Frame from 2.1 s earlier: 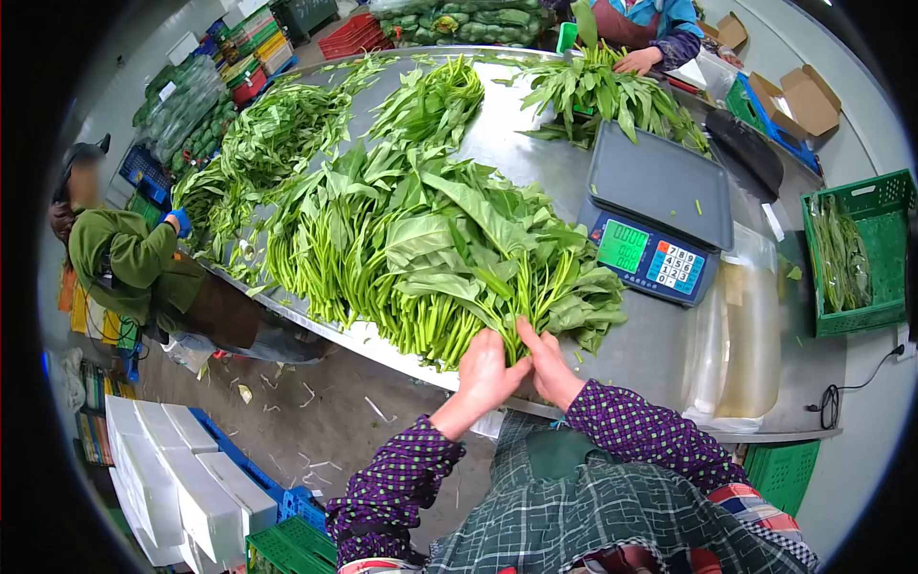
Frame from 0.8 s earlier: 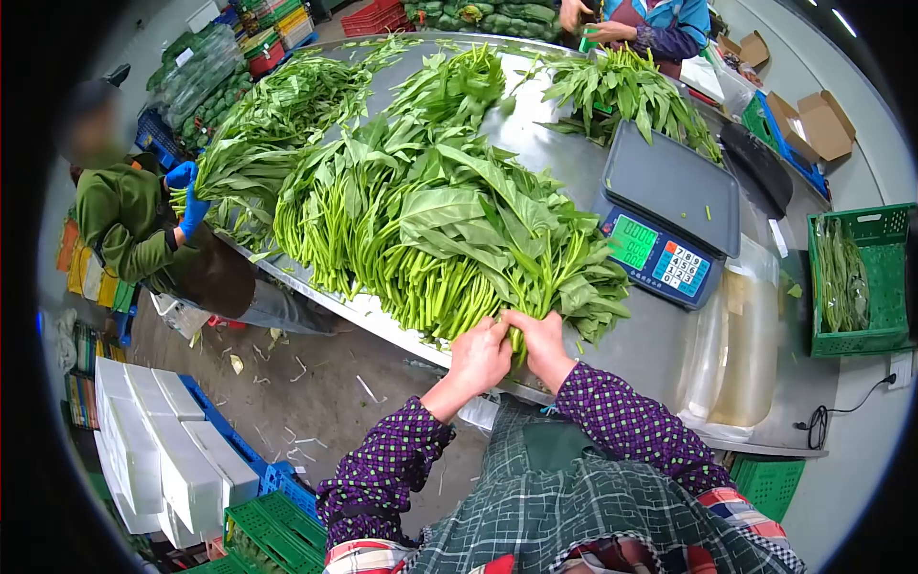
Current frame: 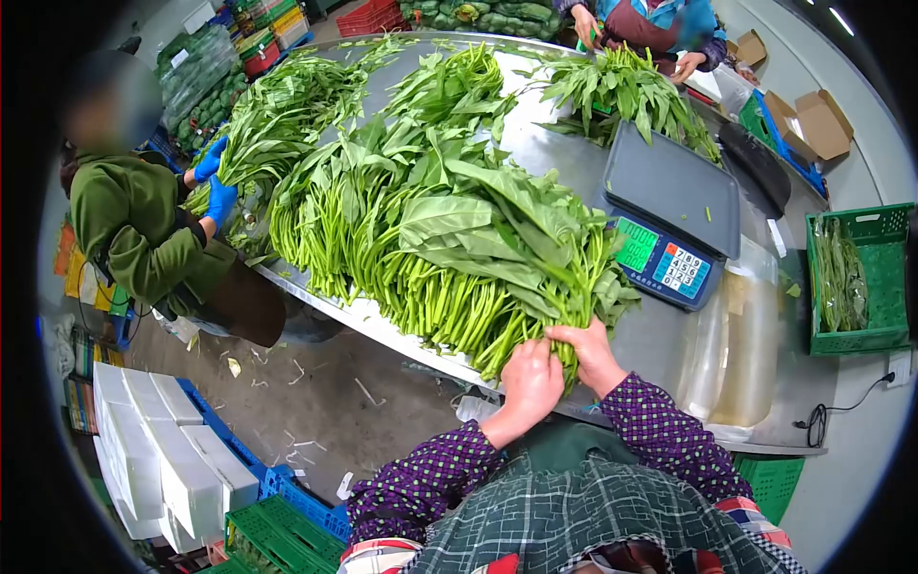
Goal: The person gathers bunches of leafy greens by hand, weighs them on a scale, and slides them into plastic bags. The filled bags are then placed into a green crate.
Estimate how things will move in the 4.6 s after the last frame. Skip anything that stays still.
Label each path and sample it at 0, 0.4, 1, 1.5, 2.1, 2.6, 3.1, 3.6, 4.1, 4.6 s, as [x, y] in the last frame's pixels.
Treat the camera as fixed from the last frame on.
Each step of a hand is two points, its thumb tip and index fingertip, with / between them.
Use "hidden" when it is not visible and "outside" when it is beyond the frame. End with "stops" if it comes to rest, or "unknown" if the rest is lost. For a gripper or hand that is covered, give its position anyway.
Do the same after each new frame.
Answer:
large bunch of leafy greens: [567, 273] [569, 275] [566, 281] [564, 283] [569, 288] [567, 290] [575, 286] [649, 245] [726, 92] [681, 177]
left hand: [551, 356]/[547, 347] [492, 300]/[489, 289] [491, 291]/[484, 286] [527, 337]/[516, 341] [533, 349]/[531, 346] [535, 355]/[539, 346] [545, 350]/[544, 341] [523, 339]/[518, 302] [533, 344]/[518, 306] [544, 351]/[530, 308]
right hand: [550, 329]/[555, 307] [542, 332]/[544, 317] [547, 330]/[548, 315] [541, 338]/[549, 315] [552, 341]/[554, 320] [547, 342]/[561, 318] [559, 341]/[556, 330] [679, 323]/[659, 290] [725, 154]/[726, 141] [721, 281]/[752, 260]

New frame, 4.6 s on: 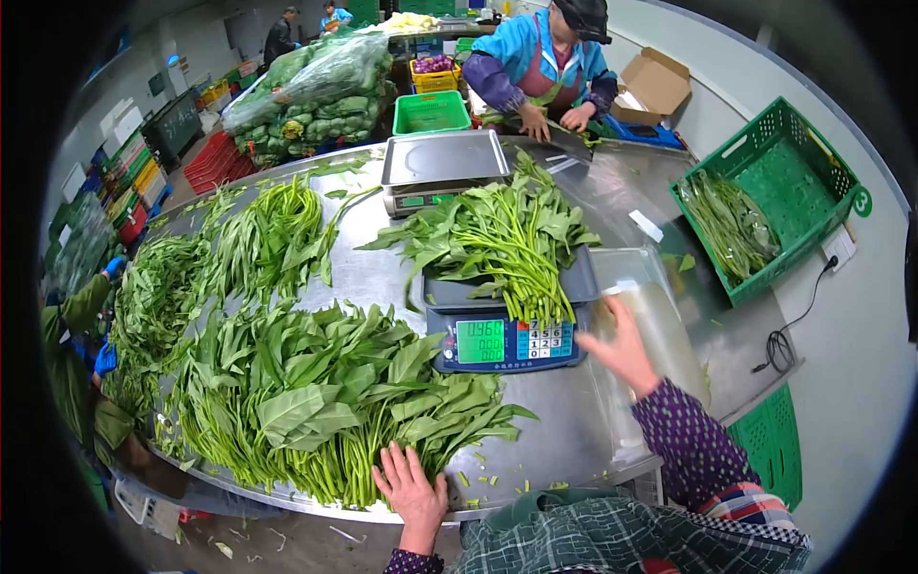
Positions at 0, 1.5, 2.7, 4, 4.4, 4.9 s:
small handful of leafy greens: hidden [464, 278] [427, 408] [481, 416] stops
left hand: [439, 477]/[404, 450] [489, 286]/[501, 294] [469, 432]/[484, 435] [448, 482]/[426, 477] [507, 253]/[490, 264] [515, 290]/[502, 294]
right hand: [579, 342]/[610, 296] [503, 336]/[506, 320] [494, 423]/[493, 403] [503, 493]/[505, 481] [541, 413]/[544, 411] [551, 271]/[559, 275]

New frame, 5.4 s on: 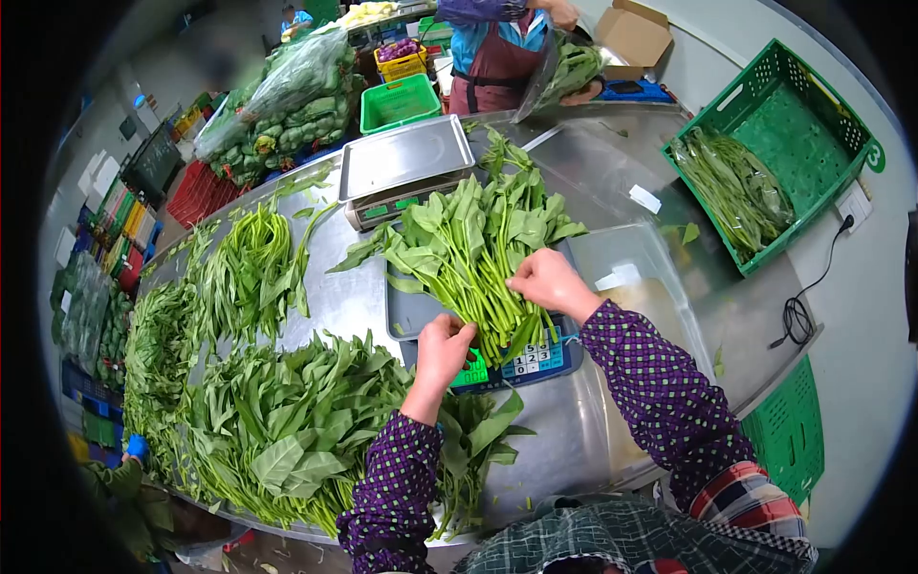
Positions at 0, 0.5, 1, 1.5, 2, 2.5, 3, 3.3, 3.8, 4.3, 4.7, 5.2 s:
large bunch of leafy greens: [478, 255] [478, 255] [478, 255] [478, 255] [478, 255] [478, 255] [484, 254] [506, 256] [663, 370] [653, 378] [663, 385] [744, 431]
single leafy stalk: hidden hidden [514, 385] [466, 419] [330, 364] [260, 345] hidden hidden hidden hidden hidden hidden
yellowish translucent plastic sheet: [643, 323] [643, 323] [643, 323] [643, 323] [643, 323] [643, 323] [643, 323] [643, 323] [650, 329] [654, 332] [640, 381] [723, 421]
left hand: [473, 325]/[466, 332] [479, 326]/[462, 327] [520, 347]/[509, 350] [468, 372]/[473, 382] [325, 348]/[326, 345] [297, 356]/[278, 350] [456, 274]/[456, 296] [492, 284]/[494, 299] [609, 346]/[612, 315] [603, 362]/[602, 382] [663, 374]/[623, 359] [523, 300]/[511, 296]
right hand: [510, 281]/[521, 285] [543, 265]/[545, 260] [542, 255]/[544, 260] [497, 381]/[503, 375] [538, 243]/[543, 252] [535, 275]/[536, 259] [520, 255]/[533, 285] [505, 284]/[499, 286] [651, 322]/[632, 305] [678, 311]/[670, 321] [646, 343]/[658, 322] [728, 417]/[744, 376]

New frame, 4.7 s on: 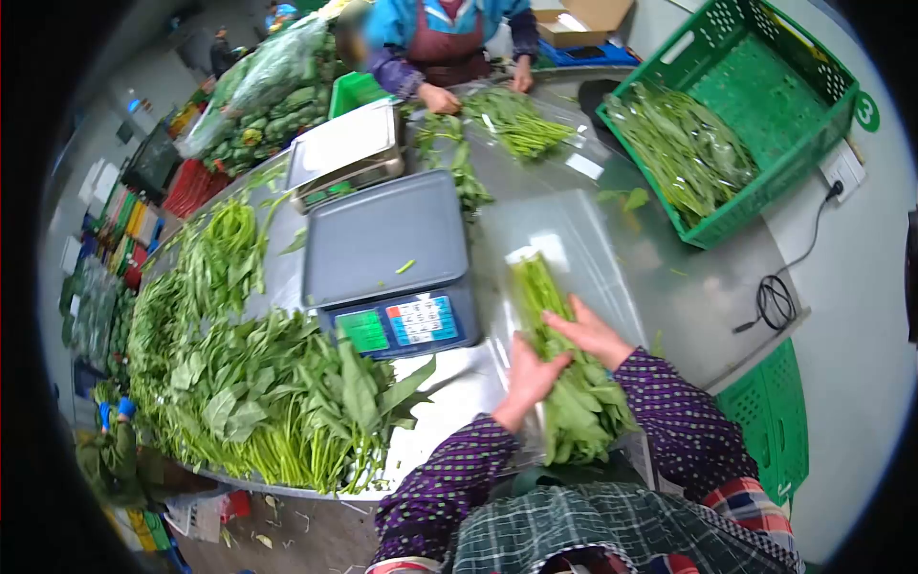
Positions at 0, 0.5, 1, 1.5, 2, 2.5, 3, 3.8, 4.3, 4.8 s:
large bunch of leafy greens: [568, 366] [673, 431] [662, 459] [655, 463] [646, 465] [607, 454] [565, 440] [537, 464] [600, 549] [624, 441]
yellowish translucent plastic sheet: [545, 359] [646, 418] [643, 448] [634, 454] [625, 447] [590, 438] [546, 408] [524, 418] [568, 297] [589, 304]
clear plastic bag: hidden [560, 321] [560, 321] [560, 311] [563, 312] [574, 319] [557, 348] [546, 428] [577, 393] [601, 397]
left hand: [565, 353]/[525, 334] [407, 271]/[399, 267] [571, 392]/[583, 368] [577, 390]/[573, 373] [582, 373]/[580, 372] [617, 409]/[631, 398] [530, 390]/[521, 369] [484, 512]/[491, 506] [467, 493]/[420, 389] [566, 447]/[571, 425]
right hand: [543, 317]/[573, 296] [650, 412]/[677, 365] [649, 456]/[685, 415] [636, 465]/[675, 423] [625, 462]/[667, 424] [591, 445]/[618, 394] [561, 399]/[602, 375] [527, 544]/[568, 503] [746, 438]/[736, 381] [593, 490]/[639, 480]

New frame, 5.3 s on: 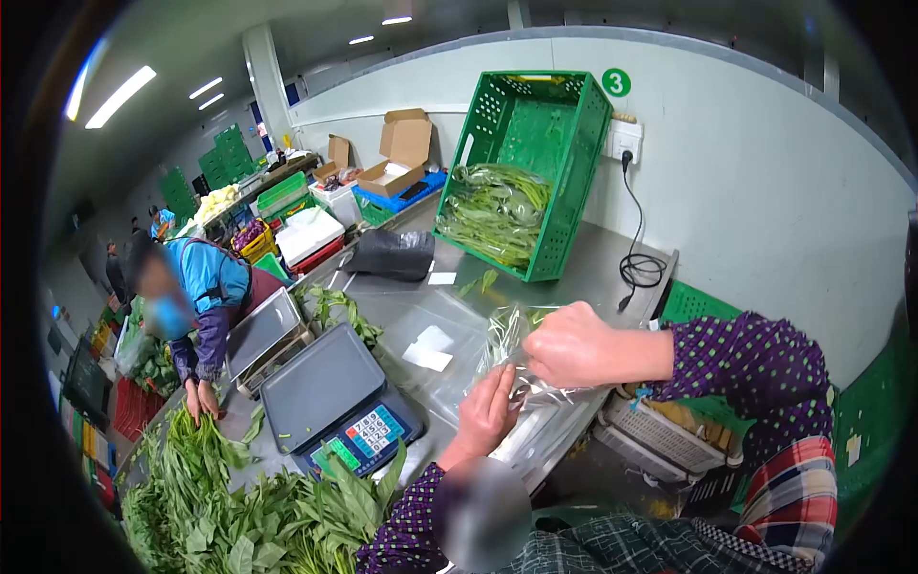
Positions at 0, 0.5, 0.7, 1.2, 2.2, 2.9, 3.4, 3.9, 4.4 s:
large bunch of leafy greens: [514, 352] [505, 352] [494, 354] [463, 312] [497, 438] [500, 446] [499, 446] [497, 451] [491, 454]
yellowish translucent plastic sheet: [524, 352] [583, 74] [562, 208] [464, 298] stops
clear plastic bag: [514, 366] [505, 338] [497, 347] [476, 321] [507, 449] [513, 454] [509, 455] [511, 467] [497, 456]
left hand: [519, 389]/[512, 364] [476, 341]/[471, 334] [468, 378]/[462, 373] [436, 319]/[424, 319] [533, 562]/[536, 550] [526, 562]/[525, 558] [536, 556]/[535, 549] [551, 560]/[548, 557] [511, 534]/[508, 531]

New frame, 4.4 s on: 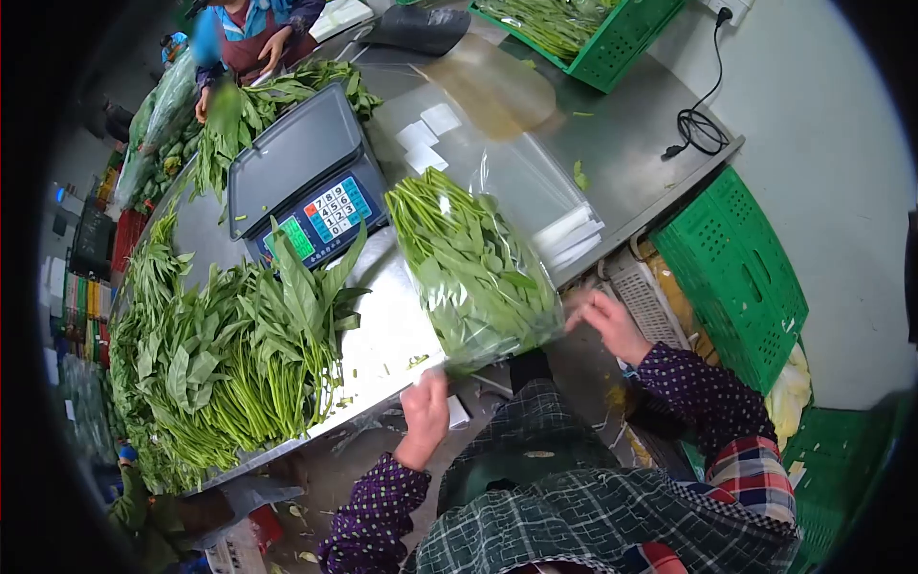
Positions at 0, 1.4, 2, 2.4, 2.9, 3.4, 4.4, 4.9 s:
large bunch of leafy greens: [468, 265] outside outside stops
yellowish translucent plastic sheet: [495, 89] [495, 89] [495, 89] [474, 82] [445, 152] stops
clear plastic bag: [473, 270] outside outside stops
large bunch of leafy greens: hidden hidden hidden [309, 324] [309, 324] [297, 316] [271, 330] [269, 314]
left hand: [458, 381]/[456, 375] [310, 151]/[333, 162] [414, 183]/[425, 192] [412, 215]/[416, 221] [266, 418]/[250, 425] [275, 403]/[268, 405] [267, 404]/[262, 403] [250, 399]/[246, 400]
right hand: [580, 314]/[581, 317] outside outside [467, 111]/[470, 110] [336, 372]/[350, 369] [278, 370]/[286, 372] [253, 376]/[257, 369] [253, 367]/[252, 360]

